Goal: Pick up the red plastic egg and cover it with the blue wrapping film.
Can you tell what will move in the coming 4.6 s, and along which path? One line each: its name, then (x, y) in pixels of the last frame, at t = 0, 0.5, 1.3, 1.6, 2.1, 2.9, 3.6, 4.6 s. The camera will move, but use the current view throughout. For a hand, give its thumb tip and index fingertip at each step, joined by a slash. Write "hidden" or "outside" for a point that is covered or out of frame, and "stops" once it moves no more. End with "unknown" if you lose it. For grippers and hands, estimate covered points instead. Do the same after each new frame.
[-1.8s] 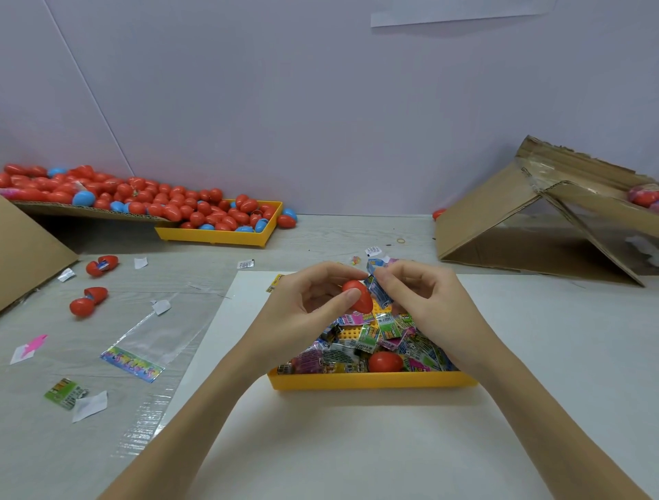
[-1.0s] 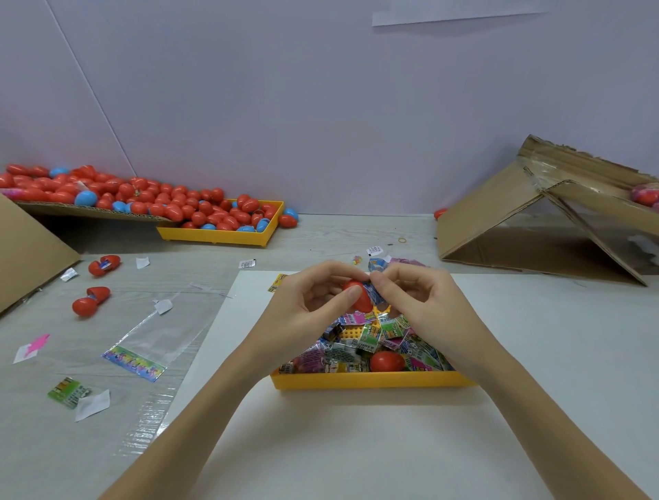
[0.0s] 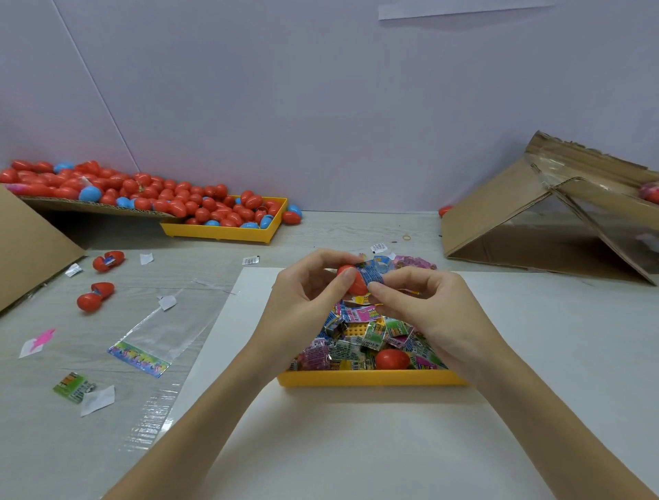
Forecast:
left hand: (350, 272)/(360, 261) (346, 267)/(357, 255) (348, 273)/(360, 259) (348, 275)/(363, 258) (350, 274)/(363, 263) (367, 294)/(364, 257) (364, 296)/(354, 263) (355, 276)/(360, 275)
right hand: (374, 287)/(373, 286) (375, 283)/(373, 281) (376, 283)/(373, 281) (379, 279)/(375, 279) (373, 286)/(372, 287) (377, 286)/(369, 287) (380, 278)/(373, 278) (382, 268)/(371, 282)

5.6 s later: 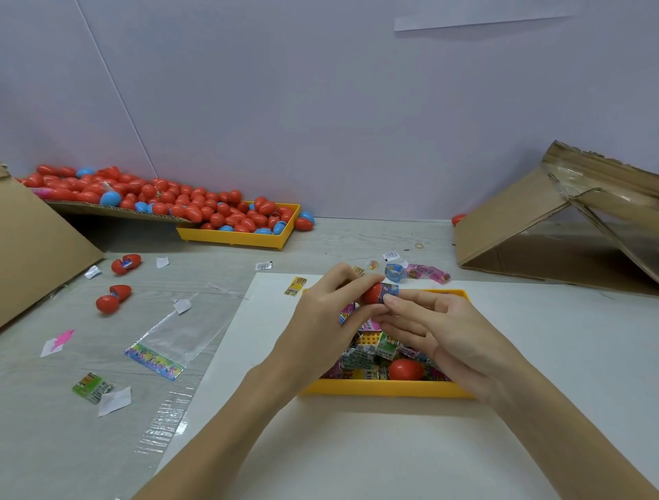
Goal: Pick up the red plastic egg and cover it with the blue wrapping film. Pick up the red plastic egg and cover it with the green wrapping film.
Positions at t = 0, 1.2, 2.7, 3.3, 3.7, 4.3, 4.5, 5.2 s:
red plastic egg: (375, 294) (386, 291) (384, 292) (387, 305) (621, 140) hidden hidden hidden
blue wrapping film: (389, 293) (398, 296) (394, 300) (530, 205) (620, 143) hidden hidden hidden
left hand: (376, 302)/(378, 271) (386, 302)/(387, 258) (380, 300)/(388, 265) (375, 295)/(395, 267) (326, 253)/(345, 242) (370, 304)/(377, 297) (315, 247)/(320, 243) (257, 225)/(249, 227)
right hand: (385, 298)/(373, 294) (394, 274)/(367, 285) (393, 283)/(363, 289) (385, 287)/(368, 301) (570, 130)/(513, 154) (403, 288)/(395, 293) (384, 306)/(381, 309) (378, 303)/(378, 312)

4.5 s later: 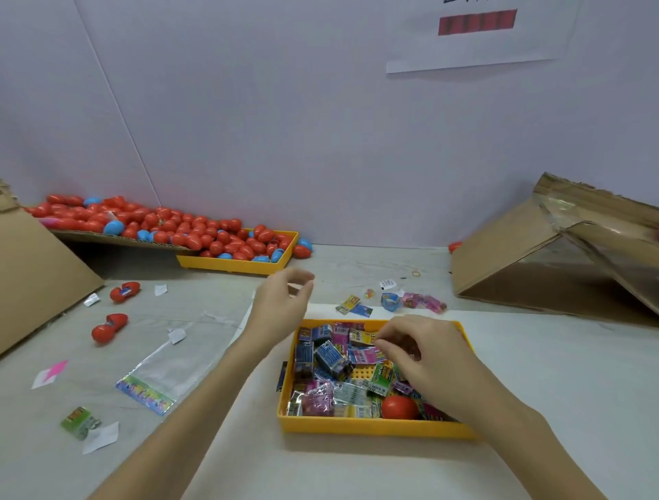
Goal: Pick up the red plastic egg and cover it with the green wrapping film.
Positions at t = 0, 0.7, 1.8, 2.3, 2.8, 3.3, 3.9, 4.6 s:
red plastic egg: hidden hidden (368, 328) (335, 313) (333, 314) (331, 335) (337, 347) (358, 330)
green wrapping film: hidden hidden hidden hidden (379, 381) (377, 332) (364, 341) (382, 317)
left hand: (310, 278)/(315, 272) (255, 253)/(248, 254) (367, 341)/(376, 302) (345, 319)/(350, 303) (334, 299)/(338, 299) (370, 327)/(357, 335) (367, 348)/(362, 348) (356, 313)/(366, 308)
right hand: (376, 340)/(374, 342) (370, 336)/(370, 345) (351, 338)/(355, 329) (380, 330)/(372, 327) (369, 364)/(375, 366) (383, 320)/(376, 328) (367, 349)/(365, 346) (387, 310)/(386, 317)

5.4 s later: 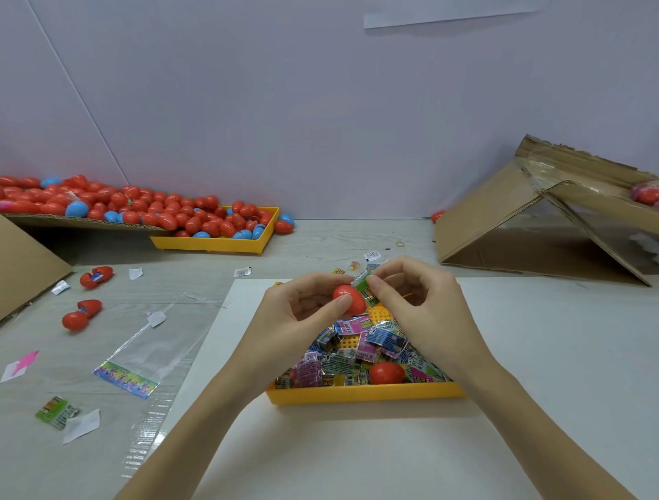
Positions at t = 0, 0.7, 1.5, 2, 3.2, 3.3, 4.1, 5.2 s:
red plastic egg: (349, 300) (343, 302) (333, 294) (337, 297) (342, 288) (342, 289) (342, 286) (354, 298)
green wrapping film: (366, 287) (362, 291) (352, 287) (355, 290) (360, 280) (361, 280) (358, 293) (354, 297)
left hand: (350, 296)/(354, 274) (348, 292)/(351, 281) (351, 296)/(338, 280) (356, 312)/(339, 274) (341, 301)/(335, 265) (341, 300)/(336, 262) (341, 303)/(339, 262) (344, 306)/(347, 270)
right hand: (370, 277)/(370, 282) (368, 277)/(370, 282) (355, 294)/(355, 299) (353, 304)/(352, 292) (362, 287)/(350, 285) (362, 287)/(350, 289) (359, 275)/(340, 291) (356, 285)/(333, 299)

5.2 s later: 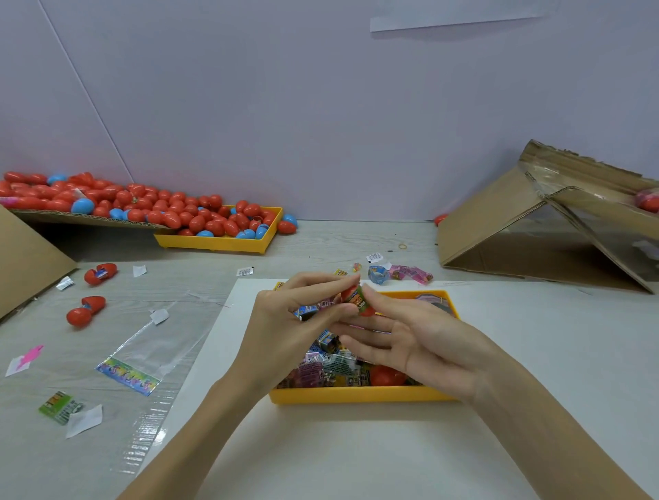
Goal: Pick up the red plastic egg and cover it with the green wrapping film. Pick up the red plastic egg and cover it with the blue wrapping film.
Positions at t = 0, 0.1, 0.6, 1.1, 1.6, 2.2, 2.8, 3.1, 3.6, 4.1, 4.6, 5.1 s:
red plastic egg: (356, 300) (357, 302) (600, 166) hidden hidden hidden hidden hidden hidden hidden hidden hidden
green wrapping film: (356, 299) (356, 301) (600, 167) hidden hidden hidden hidden hidden hidden hidden hidden hidden
red plastic egg: hidden hidden hidden hidden hidden (342, 290) (340, 291) (340, 301) (329, 303) (356, 298) (361, 307) (353, 308)
blue wrapping film: hidden hidden hidden hidden hidden (386, 342) (382, 294) (380, 287) (358, 292) (383, 283) stops
left hand: (346, 307)/(350, 271) (348, 309)/(353, 274) (318, 274)/(330, 254) (264, 232)/(264, 230) (237, 227)/(224, 223) (355, 289)/(358, 276) (331, 284)/(356, 267) (361, 304)/(362, 290) (354, 300)/(351, 297) (358, 303)/(354, 283) (360, 309)/(369, 277) (360, 294)/(367, 286)
right hand: (358, 287)/(336, 300) (358, 290)/(340, 306) (466, 216)/(444, 221) (396, 277)/(383, 284) (387, 288)/(380, 297) (374, 338)/(381, 335) (387, 290)/(374, 282) (385, 292)/(388, 283) (367, 292)/(365, 276) (383, 280)/(387, 284) (385, 279)/(388, 279) (395, 287)/(387, 277)

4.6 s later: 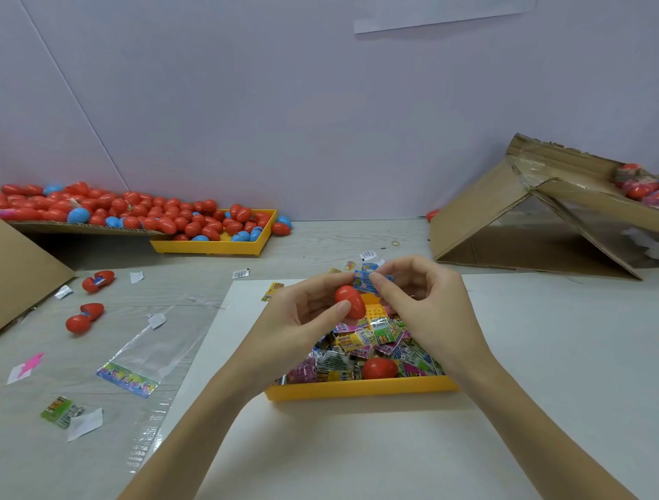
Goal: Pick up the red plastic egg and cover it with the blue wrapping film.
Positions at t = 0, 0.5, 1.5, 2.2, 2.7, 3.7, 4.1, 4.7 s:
blue wrapping film: (369, 278) (374, 278) (364, 285) (359, 287) (357, 292) (355, 295) (362, 297) (359, 306)
left hand: (349, 304)/(357, 273) (348, 290)/(355, 282) (353, 299)/(356, 280) (354, 301)/(350, 286) (362, 311)/(350, 291) (357, 319)/(342, 283) (351, 307)/(346, 273) (350, 291)/(352, 251)
right hand: (374, 274)/(376, 274) (384, 282)/(377, 273) (368, 277)/(360, 280) (363, 284)/(362, 286) (363, 294)/(361, 291) (353, 310)/(346, 301) (353, 308)/(340, 304) (354, 291)/(336, 298)

